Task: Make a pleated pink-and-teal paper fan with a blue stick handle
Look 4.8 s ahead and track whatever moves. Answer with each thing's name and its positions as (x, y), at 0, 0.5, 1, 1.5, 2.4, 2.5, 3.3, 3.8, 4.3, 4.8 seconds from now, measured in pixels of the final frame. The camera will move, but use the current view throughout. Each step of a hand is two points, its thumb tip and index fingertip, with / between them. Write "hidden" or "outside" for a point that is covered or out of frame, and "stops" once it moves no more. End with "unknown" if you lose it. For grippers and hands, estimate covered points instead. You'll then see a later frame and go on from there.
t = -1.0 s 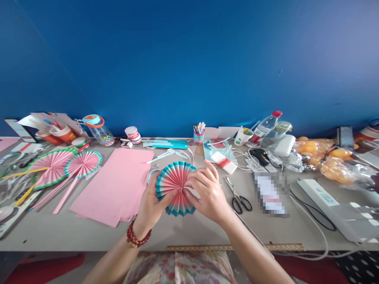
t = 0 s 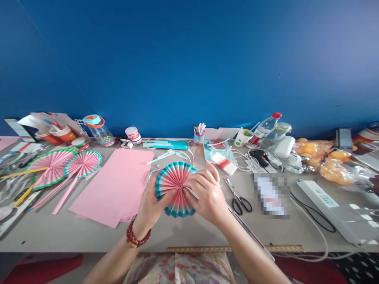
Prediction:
pleated pink-and-teal paper rosette: (179, 189) (180, 185) (180, 184) (180, 186) (181, 190) (181, 195) (184, 203) (184, 205) stops
left hand: (174, 187)/(167, 170) (173, 186)/(166, 169) (172, 185)/(164, 168) (175, 190)/(174, 175) (177, 189)/(182, 190) (177, 192)/(180, 195) (183, 201)/(183, 200) (182, 199)/(182, 201) (182, 201)/(184, 202) (186, 201)/(184, 205)
right hand: (189, 185)/(185, 188) (189, 183)/(186, 186) (187, 184)/(185, 182) (189, 184)/(185, 186) (188, 189)/(185, 193) (185, 193)/(184, 196) (188, 203)/(187, 199) (202, 210)/(195, 203) (201, 211)/(195, 202) (201, 203)/(196, 201)

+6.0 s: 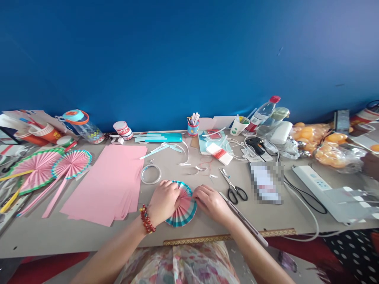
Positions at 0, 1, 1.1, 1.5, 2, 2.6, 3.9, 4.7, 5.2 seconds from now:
right hand: (196, 198)/(193, 200) (185, 210)/(183, 208) (184, 211)/(183, 209) (187, 209)/(186, 208) (188, 205)/(186, 202) (191, 202)/(190, 204) (191, 197)/(190, 197) (190, 199)/(192, 200) (186, 201)/(190, 203)

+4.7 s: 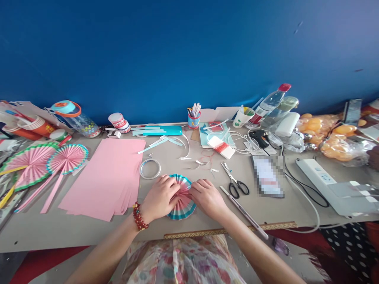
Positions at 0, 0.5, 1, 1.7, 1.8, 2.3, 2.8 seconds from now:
pleated pink-and-teal paper rosette: (181, 196) (179, 202) stops
left hand: (178, 195)/(180, 193) (184, 191)/(180, 196) (185, 193)/(182, 195) (185, 195)/(183, 198) (185, 196)/(183, 198) (186, 197)/(184, 199) (186, 193)/(182, 198)
right hand: (190, 194)/(192, 195) (187, 196)/(190, 197) (186, 196)/(190, 196) (194, 196)/(192, 198) (194, 197)/(192, 198) (194, 197)/(193, 198) (201, 185)/(197, 189)

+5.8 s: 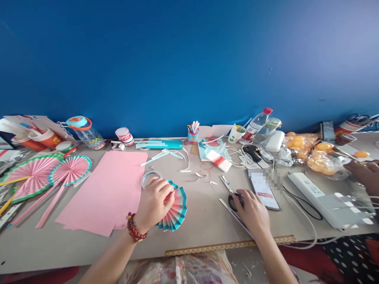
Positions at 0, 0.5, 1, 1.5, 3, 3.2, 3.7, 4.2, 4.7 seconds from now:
black-handled scissors: (233, 194) (233, 194) (233, 194) (236, 196) (200, 197) (200, 197) (200, 197) (198, 196) (198, 194)
left hand: (171, 190)/(173, 196) (170, 186)/(170, 192) (171, 186)/(172, 192) (173, 187)/(174, 193) (177, 191)/(175, 197) (178, 196)/(177, 200) (184, 207)/(181, 209) (177, 199)/(182, 200) (154, 198)/(158, 193)
right hand: (235, 194)/(236, 192) (234, 199)/(237, 198) (235, 200)/(240, 202) (239, 199)/(243, 204) (196, 204)/(202, 206) (201, 202)/(208, 206) (203, 202)/(206, 202) (199, 203)/(200, 203) (188, 208)/(185, 207)

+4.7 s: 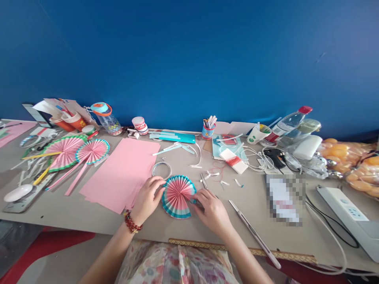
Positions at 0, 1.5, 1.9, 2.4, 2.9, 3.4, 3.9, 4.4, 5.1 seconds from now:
pleated pink-and-teal paper rosette: (179, 196) (180, 194) (179, 193) (180, 190) (182, 190) (182, 187) (182, 186) (181, 185) (177, 184)
left hand: (163, 187)/(167, 183) (175, 197)/(180, 194) (174, 195)/(177, 197) (173, 197)/(177, 195) (175, 195)/(180, 194) (177, 193)/(182, 194) (177, 192)/(182, 194) (177, 192)/(180, 194) (177, 193)/(178, 187)
right hand: (195, 203)/(193, 201) (183, 194)/(185, 195) (183, 195)/(185, 195) (185, 196)/(185, 197) (185, 197)/(185, 199) (186, 195)/(185, 199) (186, 194)/(185, 194) (186, 194)/(184, 194) (185, 190)/(187, 195)

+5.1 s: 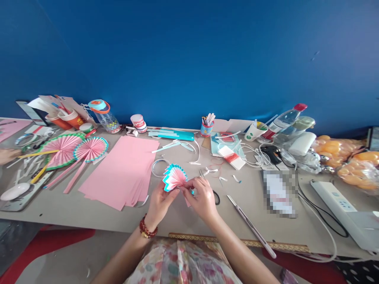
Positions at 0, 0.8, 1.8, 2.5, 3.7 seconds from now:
pleated pink-and-teal paper rosette: (176, 181) (181, 194) (183, 198) (184, 201) (191, 199)
left hand: (176, 190)/(177, 183) (181, 190)/(181, 182) (181, 191)/(179, 193) (180, 194)/(179, 194) (179, 197)/(181, 201)
right hand: (184, 186)/(186, 191) (186, 195)/(181, 193) (187, 195)/(184, 199) (188, 199)/(183, 198) (189, 200)/(193, 199)

